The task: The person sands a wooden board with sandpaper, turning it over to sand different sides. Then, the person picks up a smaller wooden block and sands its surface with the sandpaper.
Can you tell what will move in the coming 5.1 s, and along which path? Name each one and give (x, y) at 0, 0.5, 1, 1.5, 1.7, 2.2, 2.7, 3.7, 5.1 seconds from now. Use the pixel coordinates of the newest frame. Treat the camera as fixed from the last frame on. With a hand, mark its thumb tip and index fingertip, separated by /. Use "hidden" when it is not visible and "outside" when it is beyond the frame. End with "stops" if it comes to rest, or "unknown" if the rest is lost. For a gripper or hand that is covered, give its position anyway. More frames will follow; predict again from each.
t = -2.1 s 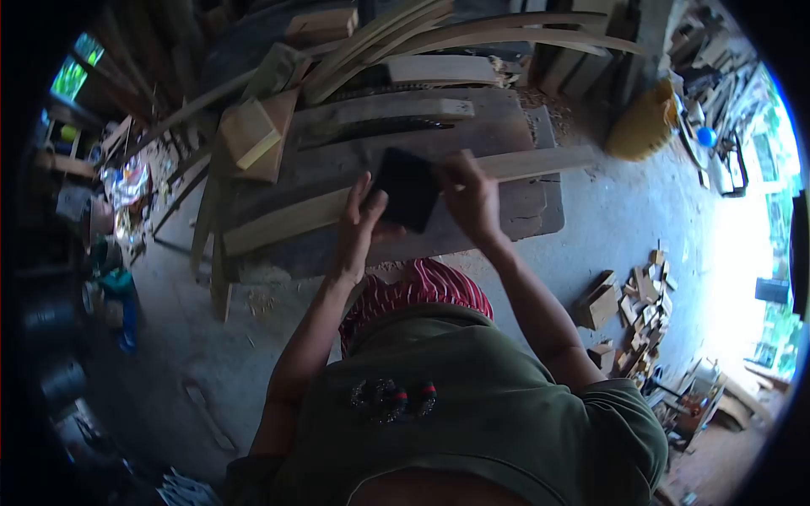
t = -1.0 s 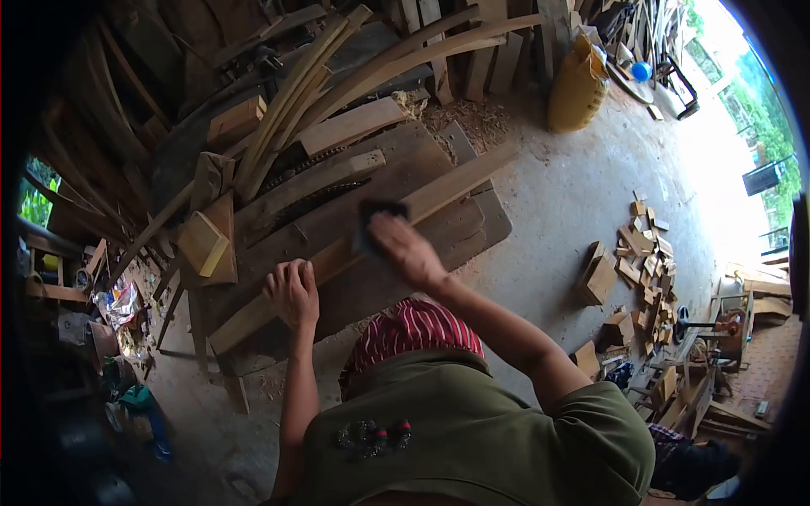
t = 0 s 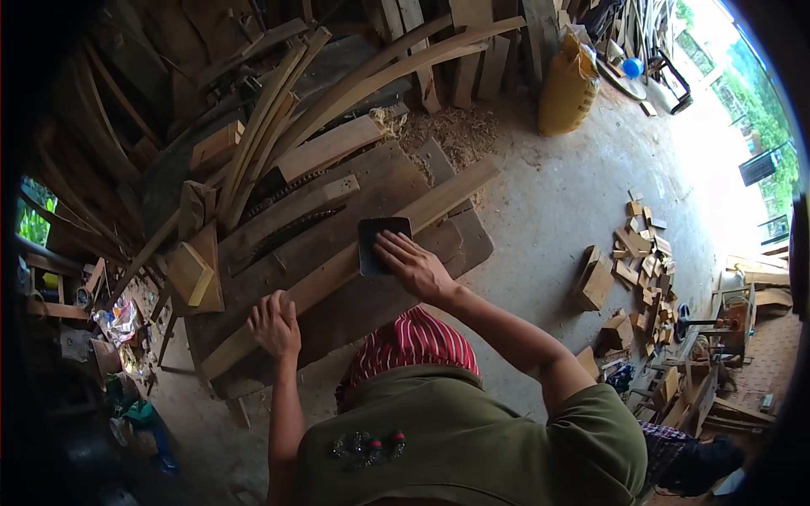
dark square sandpaper sheet: (383, 245) (476, 161) (467, 163) (454, 167) (439, 172) (416, 183) (461, 160) (477, 160) (342, 233)
long curved wooden board: (351, 262) (358, 261) (344, 257) (343, 258) (343, 257) (343, 260) (346, 258) (347, 258) (334, 239)
left hand: (289, 299)/(278, 292) (299, 307)/(279, 298) (316, 295)/(288, 278) (318, 293)/(289, 275) (319, 291)/(289, 274) (319, 291)/(287, 277) (319, 291)/(288, 277) (320, 292)/(286, 280) (311, 274)/(283, 257)
right hand: (401, 261)/(377, 245) (472, 180)/(464, 154) (452, 177)/(454, 157) (454, 191)/(443, 166) (436, 196)/(429, 172) (420, 202)/(407, 185) (457, 180)/(456, 160) (470, 180)/(468, 161) (361, 254)/(337, 231)

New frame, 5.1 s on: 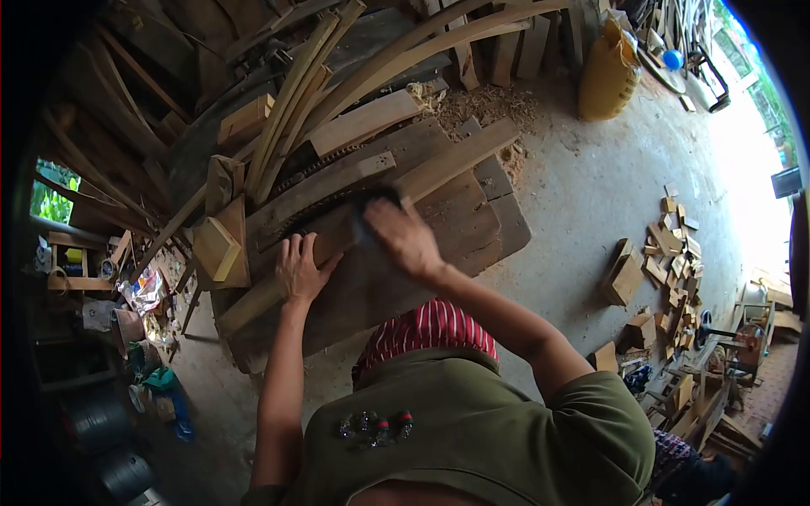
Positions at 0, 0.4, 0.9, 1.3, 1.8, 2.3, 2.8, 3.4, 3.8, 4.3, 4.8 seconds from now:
dark square sandpaper sheet: (376, 213) (453, 157) (386, 201) (458, 126) (424, 158) (508, 103) (391, 205) (351, 238) (296, 282) (293, 316) (266, 336)
long curved wooden board: (367, 216) (368, 215) (364, 219) (368, 217) (365, 213) (376, 223) (367, 238) (354, 255) (345, 257) (339, 267) (334, 267)
left hand: (341, 253)/(313, 235) (341, 252)/(310, 234) (339, 250)/(318, 245) (337, 249)/(317, 244) (337, 244)/(318, 244) (354, 266)/(320, 253) (348, 285)/(315, 262) (233, 362)/(229, 356) (241, 368)/(244, 355) (230, 384)/(233, 361) (246, 408)/(247, 395)
right hand: (395, 235)/(371, 210) (453, 182)/(447, 155) (399, 222)/(382, 198) (458, 149)/(451, 126) (437, 187)/(422, 158) (501, 121)/(497, 98) (413, 225)/(386, 204) (375, 261)/(350, 242) (314, 300)/(292, 287) (317, 325)/(284, 330) (289, 345)/(259, 347)

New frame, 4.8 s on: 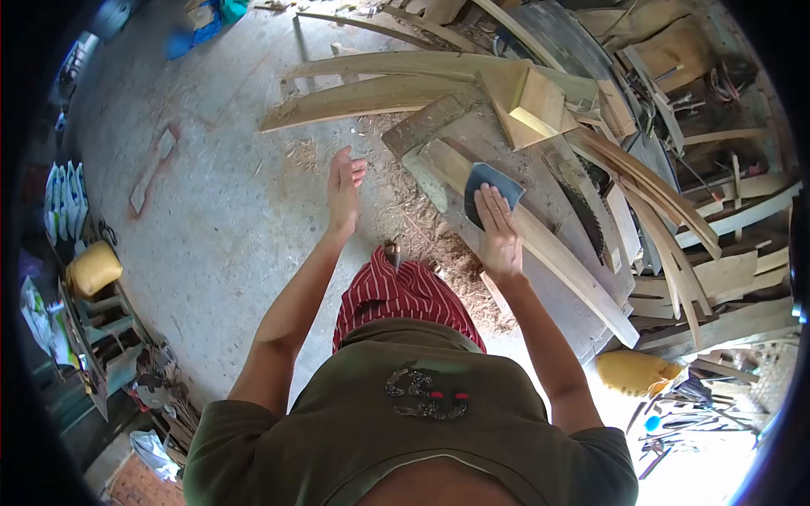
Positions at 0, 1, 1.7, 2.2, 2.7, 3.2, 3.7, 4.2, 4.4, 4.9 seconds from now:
dark square sandpaper sheet: (492, 195) (407, 158) (514, 172) (511, 184) (449, 135) (447, 129) (570, 246) (570, 247) (622, 319) (611, 277)
long curved wooden board: (532, 234) (532, 234) (532, 234) (532, 234) (532, 234) (532, 234) (525, 245) (540, 249) (539, 249) (531, 245)
left hand: (344, 157)/(351, 149) (375, 192)/(378, 181) (421, 157)/(405, 145) (345, 165)/(350, 162) (393, 177)/(382, 159) (429, 171)/(414, 128) (438, 172)/(446, 138) (439, 173)/(449, 143) (435, 172)/(446, 141) (432, 183)/(438, 150)
right hand: (484, 222)/(478, 188) (415, 186)/(397, 161) (505, 206)/(505, 177) (505, 215)/(502, 184) (439, 167)/(421, 139) (449, 155)/(440, 133) (547, 257)/(562, 236) (555, 259)/(568, 239) (611, 317)/(623, 306) (594, 284)/(603, 267)

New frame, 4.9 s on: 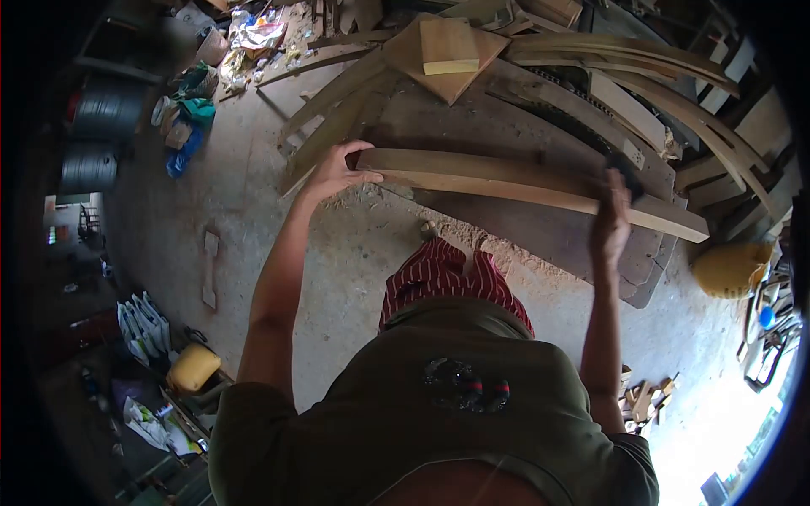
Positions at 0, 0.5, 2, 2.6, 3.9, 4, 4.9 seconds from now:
dark square sandpaper sheet: (623, 178) (637, 175) (398, 156) (399, 161) (553, 163) (502, 161) (701, 227)
long curved wooden board: (532, 183) (531, 172) (537, 174) (525, 170) (560, 171) (577, 179) (600, 189)
left hand: (379, 181)/(375, 149) (387, 170)/(373, 142) (384, 163)/(377, 137) (379, 160)/(373, 134) (385, 161)/(394, 121) (427, 162)/(440, 120) (512, 180)/(507, 144)
right hand: (607, 196)/(608, 171) (634, 171)/(641, 155) (399, 193)/(383, 161) (405, 204)/(378, 172) (538, 187)/(544, 153) (489, 185)/(485, 151) (686, 221)/(696, 208)

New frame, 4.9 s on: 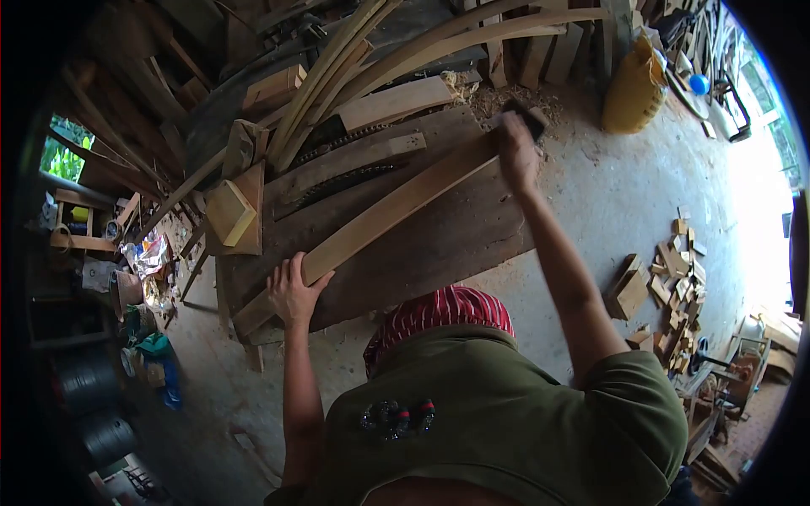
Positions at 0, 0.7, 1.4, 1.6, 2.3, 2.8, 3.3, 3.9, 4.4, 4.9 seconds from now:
dark square sandpaper sheet: (523, 121) (475, 135) (511, 112) (419, 162) (360, 210) (332, 236) (265, 292) (252, 296) (304, 264) (490, 139)
long curved wooden board: (386, 214) (387, 213) (344, 244) (349, 240) (353, 246) (342, 255) (339, 259) (367, 241) (374, 238) (360, 239)
left hand: (329, 271)/(299, 255) (328, 271)/(300, 257) (320, 286)/(280, 256) (264, 327)/(233, 303) (258, 330)/(234, 314) (261, 335)/(236, 318) (262, 336)/(235, 319) (263, 336)/(235, 322) (263, 338)/(236, 321) (256, 333)/(232, 316)
right hand: (505, 135)/(502, 114) (483, 157)/(463, 138) (495, 123)/(496, 117) (423, 177)/(410, 167) (373, 233)/(352, 220) (350, 254)/(327, 242) (286, 320)/(262, 308) (270, 321)/(264, 310) (309, 288)/(304, 282) (471, 153)/(472, 132)

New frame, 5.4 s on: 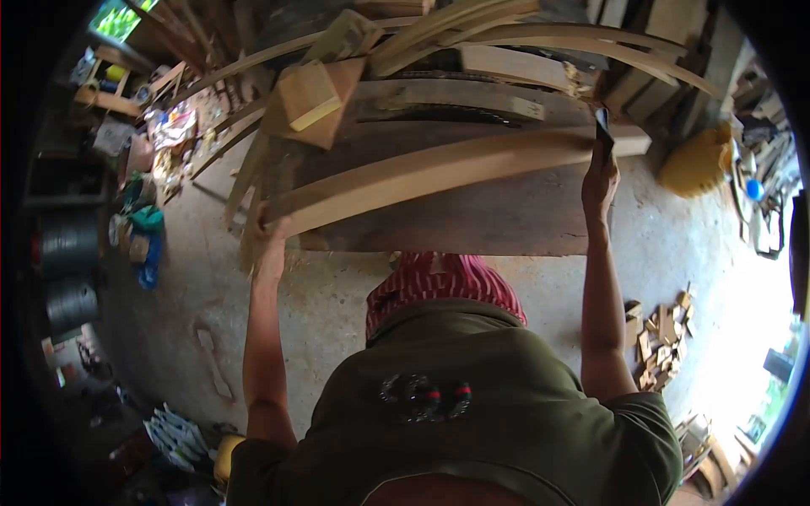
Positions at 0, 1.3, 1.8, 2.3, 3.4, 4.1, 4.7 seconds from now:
dark square sandpaper sheet: (604, 132) (664, 220) (662, 204) (661, 193) (456, 190) (329, 214) (409, 190)
long curved wooden board: (449, 166) (510, 311) (487, 271) (467, 199) (463, 169) stops
left hand: (295, 222)/(282, 201) (314, 331)/(331, 321) (309, 306)/(319, 302) (268, 230)/(283, 236) (289, 241)/(270, 222) (276, 265)/(262, 243) (366, 288)/(369, 275)
right hand: (600, 145)/(599, 135) (671, 232)/(663, 214) (670, 208)/(662, 202) (673, 200)/(664, 193) (472, 223)/(462, 190) (345, 242)/(330, 216) (420, 223)/(413, 193)

